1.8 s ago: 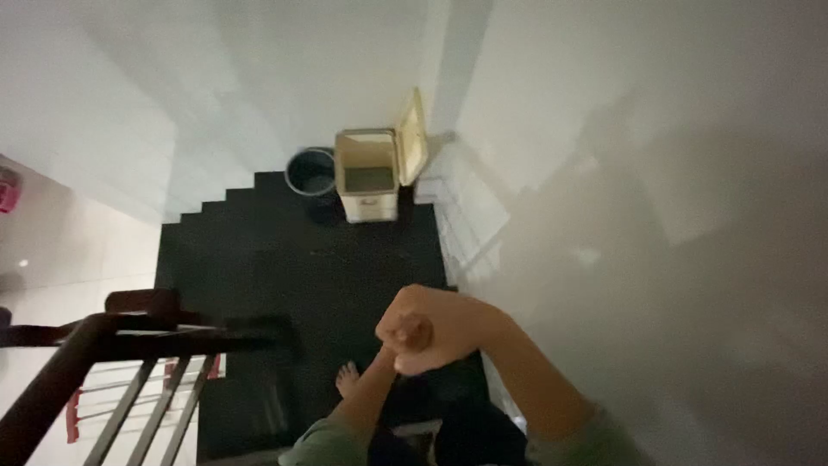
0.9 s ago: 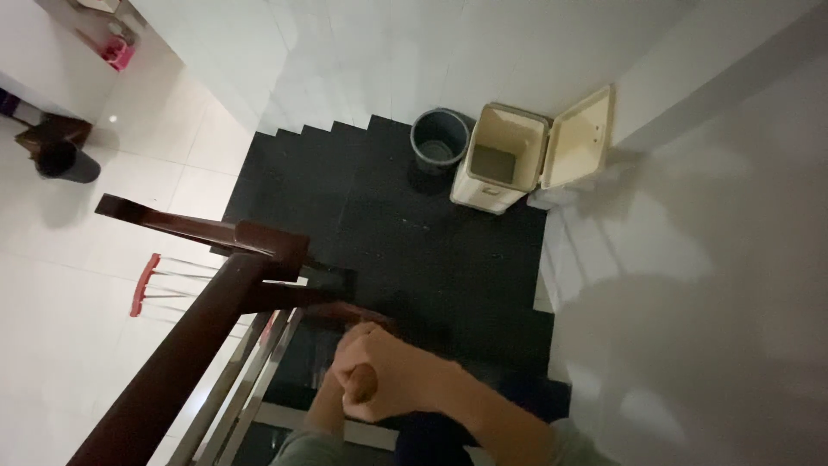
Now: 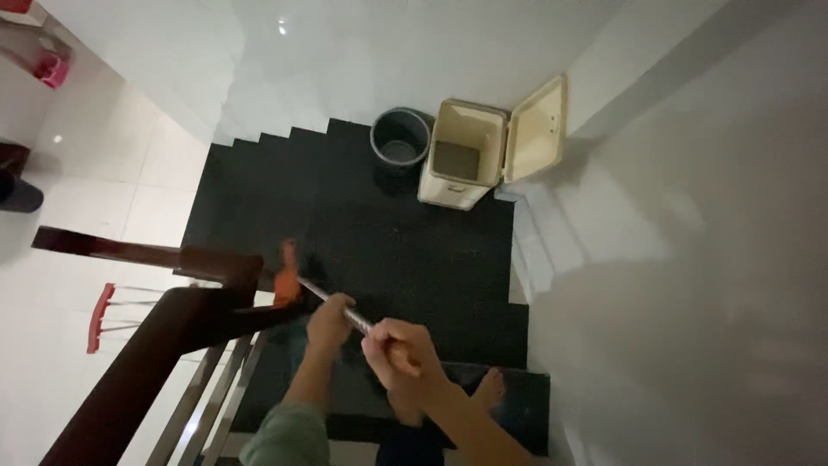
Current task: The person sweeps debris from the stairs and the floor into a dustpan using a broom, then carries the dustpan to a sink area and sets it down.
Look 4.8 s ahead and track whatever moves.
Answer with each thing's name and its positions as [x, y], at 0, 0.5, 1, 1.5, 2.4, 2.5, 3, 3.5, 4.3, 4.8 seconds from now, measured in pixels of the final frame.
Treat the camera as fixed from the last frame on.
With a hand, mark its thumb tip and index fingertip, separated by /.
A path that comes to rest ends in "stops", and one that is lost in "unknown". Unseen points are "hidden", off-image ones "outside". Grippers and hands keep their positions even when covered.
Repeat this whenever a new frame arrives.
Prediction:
broom with metal handle and orange grip: [349, 315] [427, 303] [476, 330] [532, 332] [564, 309] [578, 303] [580, 223] [565, 222] [569, 238] [552, 224]
left hand: [351, 309]/[352, 300] [418, 313]/[412, 307] [458, 333]/[454, 332] [522, 329]/[519, 321] [528, 303]/[528, 293] [539, 298]/[544, 287] [544, 231]/[550, 225] [548, 239]/[543, 233] [541, 257]/[538, 252] [539, 245]/[538, 242]
right hand: [367, 337]/[383, 347] [455, 297]/[467, 323] [509, 337]/[528, 354] [597, 379]/[613, 366] [637, 327]/[654, 311] [637, 302]/[657, 295] [643, 244]/[650, 255] [602, 204]/[605, 217] [628, 216]/[629, 219] [570, 184]/[576, 203]

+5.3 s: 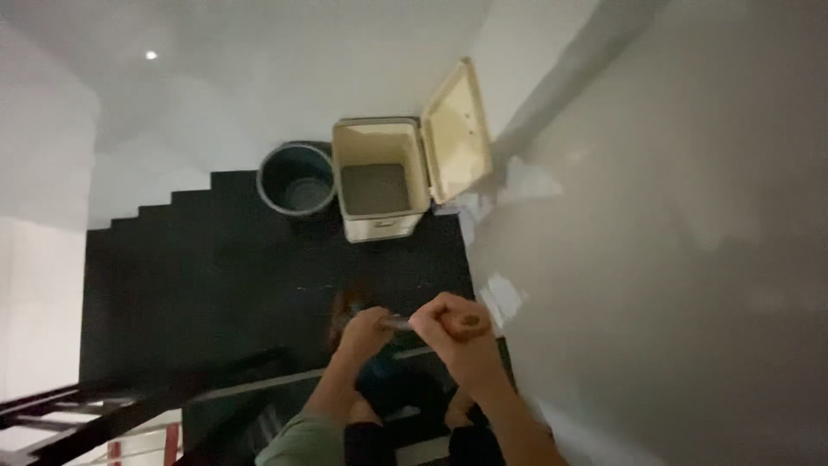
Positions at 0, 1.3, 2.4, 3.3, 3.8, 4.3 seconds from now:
broom with metal handle and orange grip: [396, 324] [135, 394] [189, 335] [117, 220] [101, 125] [22, 76]
left hand: [393, 328]/[392, 323] [216, 332]/[229, 349] [214, 290]/[214, 293] [167, 206]/[168, 211] [172, 148]/[176, 152] [118, 123]/[125, 129]
right hand: [416, 316]/[421, 327] outside [91, 382]/[141, 365] outside/[60, 196] outside outside

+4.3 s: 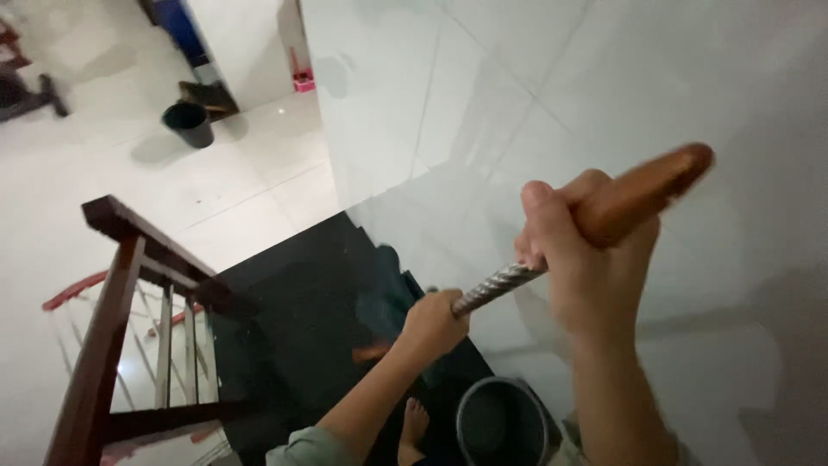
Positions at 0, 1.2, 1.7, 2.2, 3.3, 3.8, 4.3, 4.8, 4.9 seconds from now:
broom with metal handle and orange grip: [471, 300] [260, 367] [315, 317] [365, 300] [390, 212] [315, 159] [260, 199] [326, 159] [336, 149]
left hand: [460, 307]/[457, 310] [283, 383]/[286, 369] [329, 341]/[328, 328] [379, 316]/[383, 311] [403, 231]/[398, 235] [338, 186]/[336, 184] [267, 234]/[265, 231] [349, 188]/[349, 188] [358, 178]/[357, 177]
right hand: [528, 203]/[545, 235] [230, 341]/[250, 352] [317, 262]/[321, 276] [347, 265]/[363, 280] [366, 182]/[385, 178] [293, 112]/[303, 111] [260, 150]/[268, 152] [315, 126]/[323, 118] [326, 113]/[333, 106]

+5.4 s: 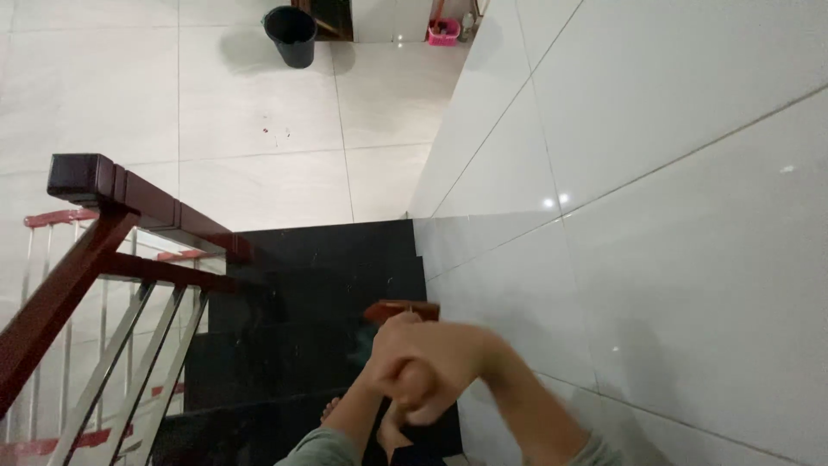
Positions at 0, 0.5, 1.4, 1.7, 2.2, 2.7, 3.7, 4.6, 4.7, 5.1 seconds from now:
broom with metal handle and orange grip: [409, 356] [397, 340] [197, 214] [242, 205] [288, 208] [378, 218] [370, 209] [223, 129] [213, 147] [265, 160]
left hand: [436, 341]/[432, 331] [422, 331]/[418, 307] [231, 244]/[224, 242] [275, 234]/[273, 229] [297, 240]/[297, 237] [404, 241]/[403, 236] [398, 211]/[396, 210] [247, 165]/[244, 162] [235, 183]/[231, 178] [308, 173]/[310, 171]
right hand: [417, 416]/[434, 387] [403, 377]/[412, 352] [185, 175]/[206, 179] [214, 184]/[233, 173] [294, 175]/[302, 179] [367, 193]/[378, 191] [364, 193]/[373, 184] [217, 83]/[234, 82] [209, 113]/[223, 111] [237, 118]/[249, 111]

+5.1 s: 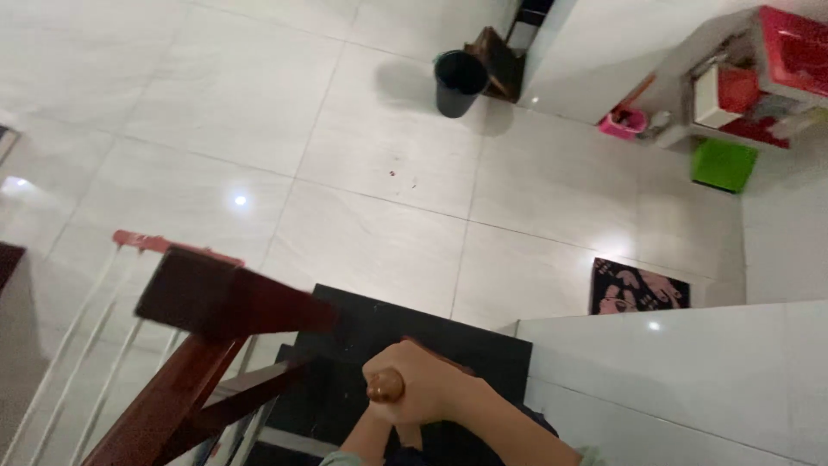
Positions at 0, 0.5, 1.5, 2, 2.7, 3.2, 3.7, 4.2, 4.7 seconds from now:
broom with metal handle and orange grip: [386, 383] [458, 338] [615, 394] [569, 346] [442, 208] [494, 233] [560, 234] [591, 225] [622, 194]
left hand: [427, 362]/[429, 357] [439, 343]/[442, 342] [588, 386]/[579, 372] [553, 327]/[556, 326] [426, 223]/[423, 217] [492, 258]/[490, 259] [565, 251]/[562, 257] [576, 249]/[567, 255] [603, 226]/[591, 234]
right hand: [378, 402]/[399, 388] [507, 338]/[511, 350] [698, 431]/[713, 412] [626, 366]/[628, 356] [495, 192]/[501, 196] [515, 203]/[524, 201] [584, 210]/[589, 208] [616, 198]/[618, 195] [665, 135]/[677, 142]

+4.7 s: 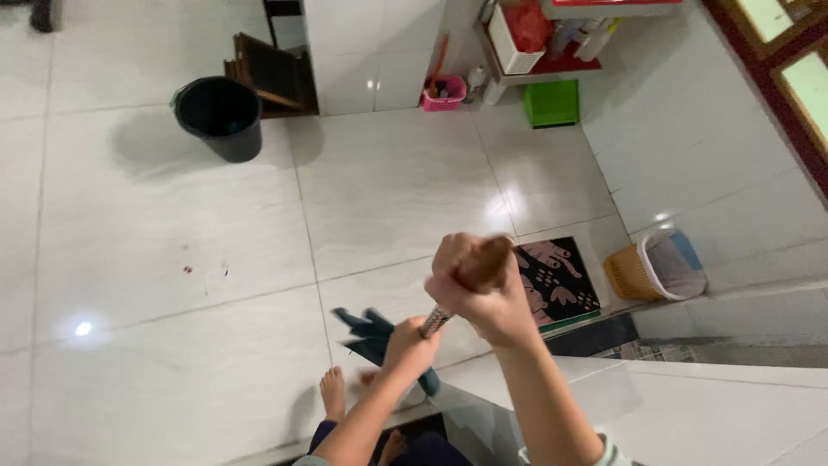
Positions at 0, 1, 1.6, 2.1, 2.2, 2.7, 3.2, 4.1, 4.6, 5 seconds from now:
broom with metal handle and orange grip: [432, 324] [390, 283] [289, 256] [218, 235] [246, 232] [301, 231] [445, 232] [632, 201] [727, 177] [772, 214]
left hand: [440, 330]/[431, 339] [400, 301]/[395, 301] [316, 272]/[314, 266] [254, 241]/[255, 239] [275, 244]/[276, 243] [314, 238]/[317, 234] [493, 287]/[492, 286] [605, 254]/[597, 250] [660, 226]/[653, 227] [707, 258]/[700, 255]
right hand: [431, 293]/[453, 295] [373, 280]/[392, 283] [244, 160]/[257, 170] [182, 201]/[188, 204] [205, 160]/[213, 167] [315, 204]/[337, 209] [447, 192]/[459, 195] [683, 119]/[681, 133] outside outside

